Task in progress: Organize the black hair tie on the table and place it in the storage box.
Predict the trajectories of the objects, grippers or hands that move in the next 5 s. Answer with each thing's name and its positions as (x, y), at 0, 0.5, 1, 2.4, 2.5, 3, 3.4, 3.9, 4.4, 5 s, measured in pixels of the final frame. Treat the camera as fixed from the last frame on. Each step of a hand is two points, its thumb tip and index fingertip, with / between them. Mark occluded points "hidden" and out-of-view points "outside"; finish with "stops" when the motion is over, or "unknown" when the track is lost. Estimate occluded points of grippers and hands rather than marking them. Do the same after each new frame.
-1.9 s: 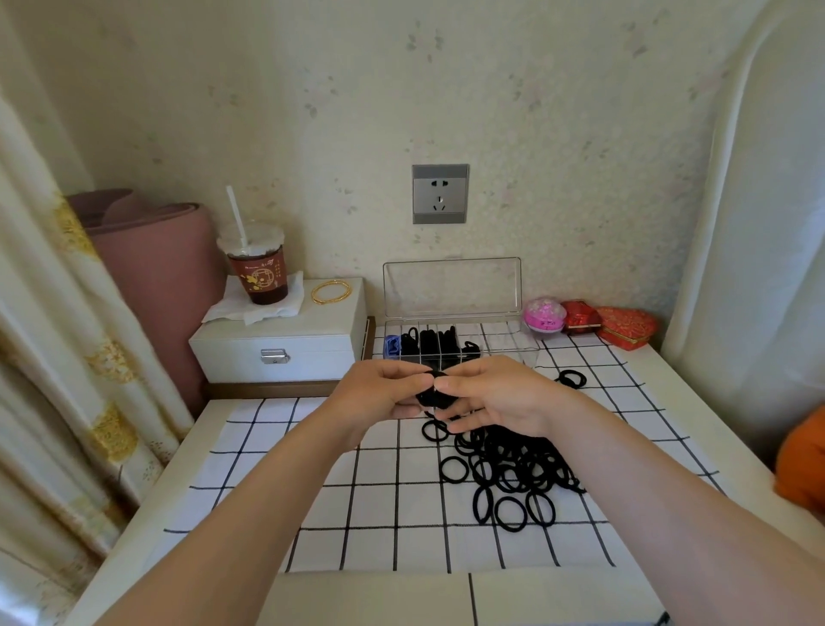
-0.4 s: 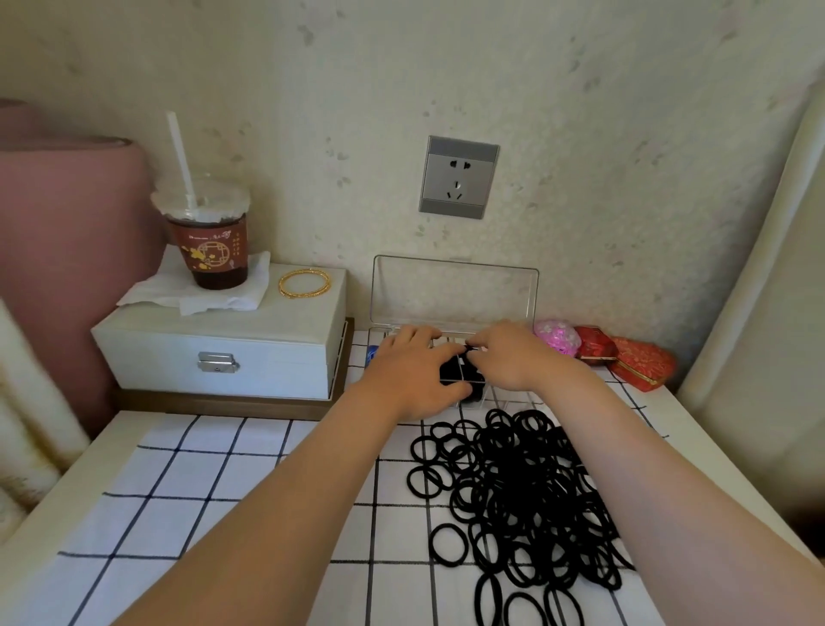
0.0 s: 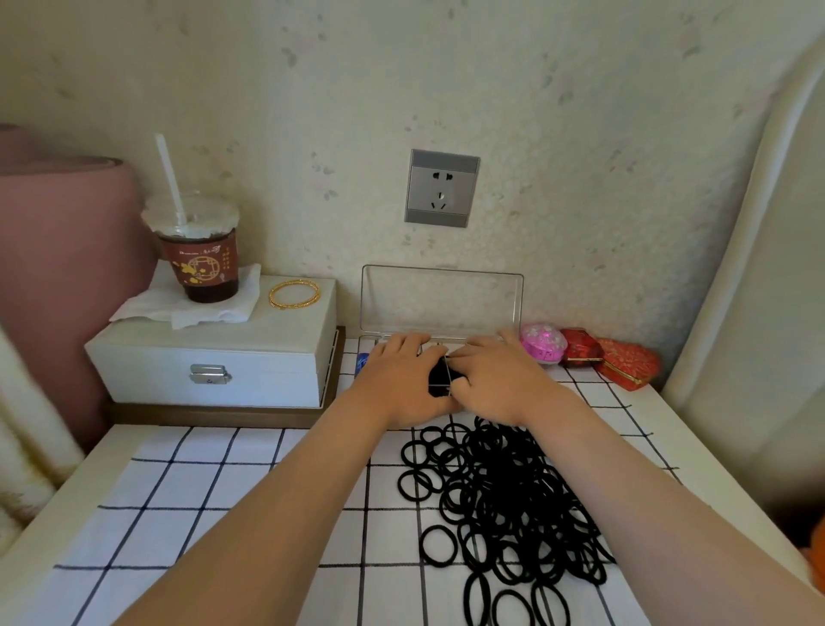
bunch of black hair ties: (445, 376) (468, 382) stops
bunch of black hair ties: hidden hidden hidden hidden (510, 443) (510, 453) (524, 492) (512, 470) (480, 492) (484, 452)
left hand: (464, 396)/(449, 340) (491, 409)/(494, 359) outside/(526, 454) (546, 485)/(532, 420) (530, 463)/(520, 400) (508, 454)/(517, 459) (525, 500)/(540, 477) (518, 478)/(520, 477) (477, 491)/(497, 478) (474, 438)/(472, 443)
right hand: (459, 380)/(458, 388) (512, 392)/(493, 366) (527, 477)/(536, 424) (542, 441)/(559, 461) (532, 432)/(543, 456) (543, 467)/(534, 473) (559, 487)/(551, 499) (579, 559)/(564, 547) (565, 502)/(519, 497) (517, 460)/(501, 461)

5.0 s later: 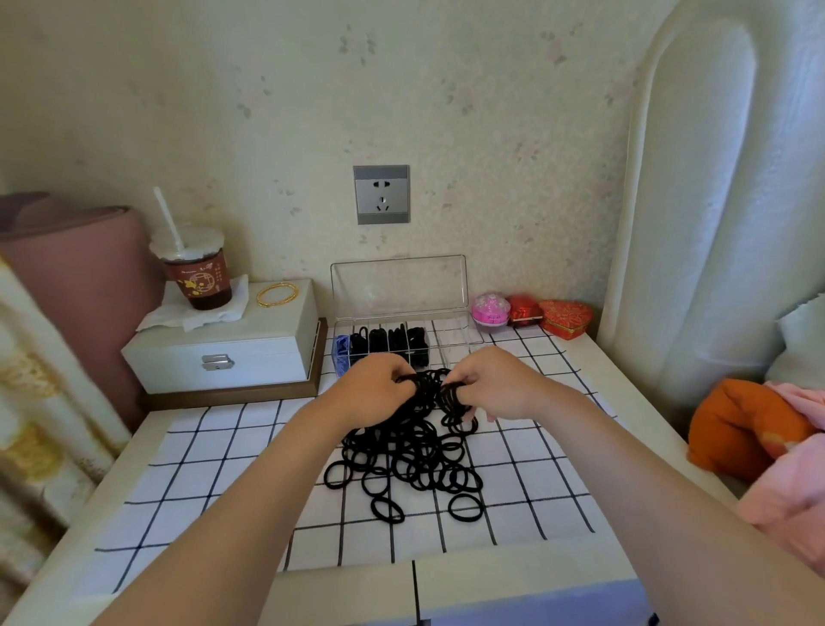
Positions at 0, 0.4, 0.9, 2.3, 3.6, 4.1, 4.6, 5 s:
bunch of black hair ties: (428, 391) (410, 385) (399, 383) (391, 373) (421, 360) (434, 331) (438, 347) (430, 350)
left hand: (419, 381)/(419, 386) (410, 387)/(413, 383) (401, 374)/(410, 375) (374, 362)/(384, 354) (418, 358)/(418, 344) (414, 331)/(418, 309) (437, 349)/(438, 318) (427, 363)/(427, 323)
right hand: (453, 394)/(443, 396) (408, 383)/(398, 380) (397, 381)/(395, 376) (400, 371)/(398, 365) (417, 353)/(416, 357) (429, 319)/(435, 326) (449, 334)/(437, 336) (437, 345)/(441, 354)

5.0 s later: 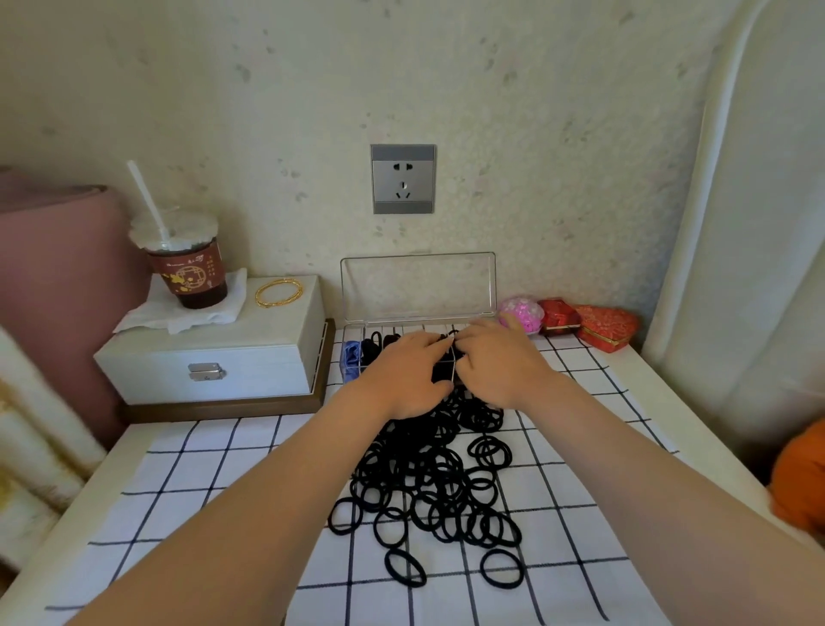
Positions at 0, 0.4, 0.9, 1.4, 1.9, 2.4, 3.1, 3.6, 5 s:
bunch of black hair ties: hidden hidden (388, 474) (416, 424) (400, 471) (406, 429) (361, 547) outside outside
left hand: (451, 379)/(451, 331) (401, 395)/(412, 386) (370, 481)/(381, 471) (377, 434)/(373, 420) (358, 508)/(375, 483) (351, 453)/(354, 460) (356, 565)/(376, 551) outside outside
right hand: (463, 359)/(465, 368) (440, 402)/(418, 404) (428, 473)/(393, 449) (436, 429)/(415, 421) (416, 493)/(399, 451) (400, 425)/(391, 429) (333, 561)/(369, 557) outside outside

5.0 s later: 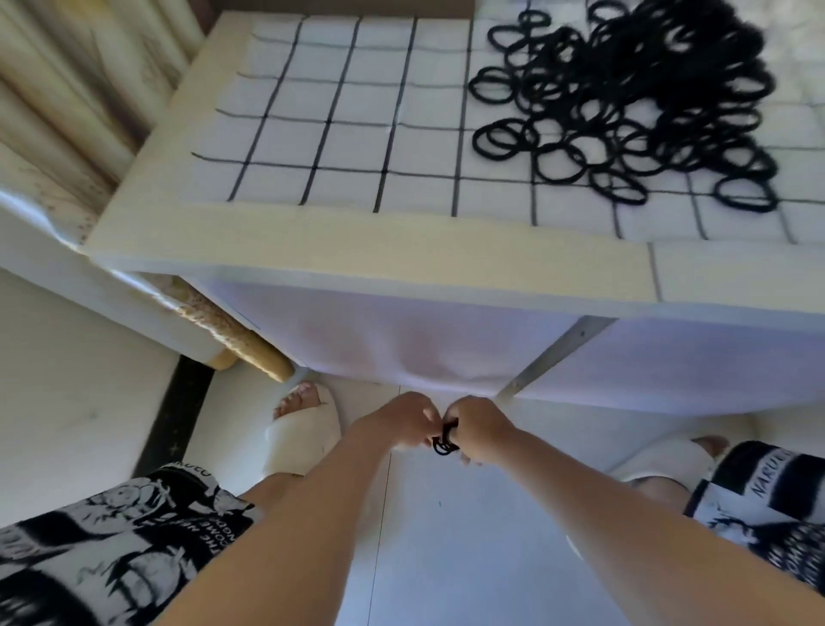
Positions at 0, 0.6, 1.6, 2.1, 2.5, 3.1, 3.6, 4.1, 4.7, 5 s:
bunch of black hair ties: (447, 435) (682, 434) outside (686, 42) outside outside outside outside outside outside
left hand: (441, 428)/(435, 437) (663, 439)/(634, 437) (663, 14)/outside (637, 60)/(630, 57) outside outside outside outside outside outside
right hand: (457, 431)/(448, 437) (657, 432)/(656, 440) outside (709, 70)/(679, 69) outside outside outside outside outside outside

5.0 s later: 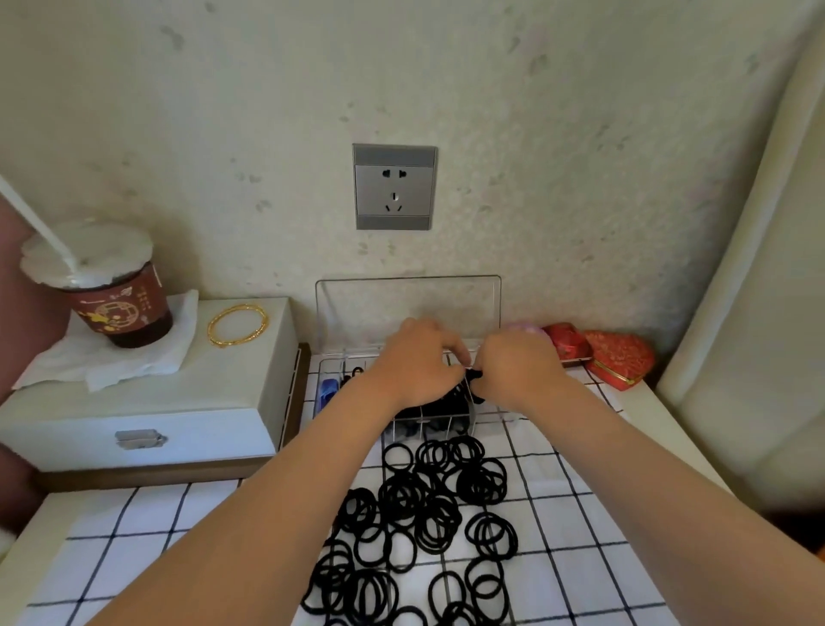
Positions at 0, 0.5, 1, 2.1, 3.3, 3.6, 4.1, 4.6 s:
bunch of black hair ties: (472, 385) (484, 411) (474, 421) (491, 446) stops
bunch of black hair ties: hidden hidden hidden (444, 483) (408, 496) (414, 491) (441, 482) (423, 469)
left hand: (462, 364)/(472, 360) (473, 391)/(480, 375) (463, 430)/(461, 371) (430, 498)/(454, 444) (409, 478)/(416, 459) (414, 476)/(423, 449) (446, 475)/(463, 464) (413, 471)/(425, 447)
right hand: (475, 378)/(492, 380) (490, 408)/(483, 390) (488, 424)/(499, 438) (455, 485)/(449, 477) (507, 524)/(531, 537) (492, 486)/(489, 491) (445, 474)/(442, 470) (462, 485)/(456, 497)

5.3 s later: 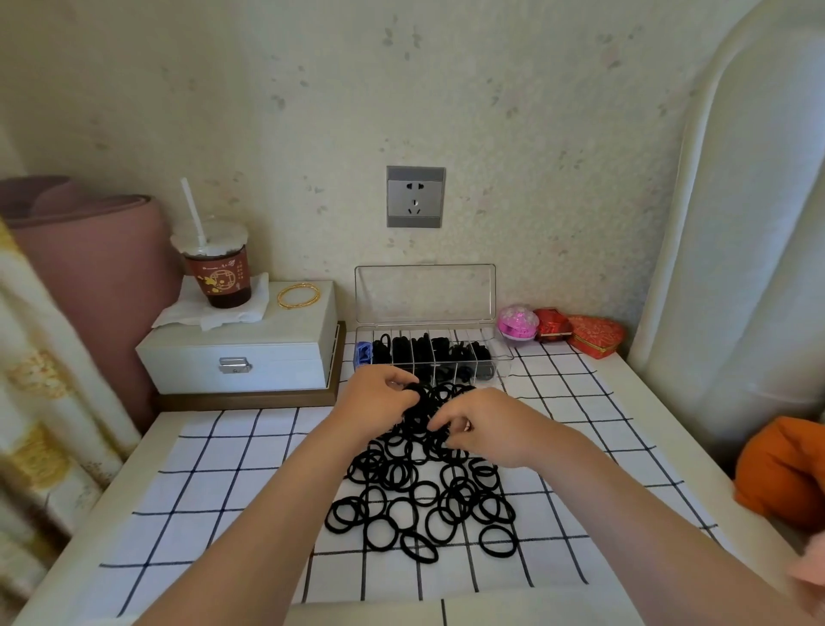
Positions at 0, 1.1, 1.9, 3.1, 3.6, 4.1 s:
bunch of black hair ties: (419, 400) (442, 394) (472, 377) (487, 346) (494, 351) (491, 353)
left hand: (419, 391)/(423, 379) (447, 383)/(455, 383) (464, 372)/(467, 358) (491, 348)/(495, 325) (495, 353)/(495, 326) (488, 362)/(495, 332)
right hand: (448, 442)/(426, 428) (446, 385)/(438, 397) (469, 371)/(463, 373) (498, 349)/(497, 358) (510, 350)/(495, 339) (505, 345)/(491, 337)

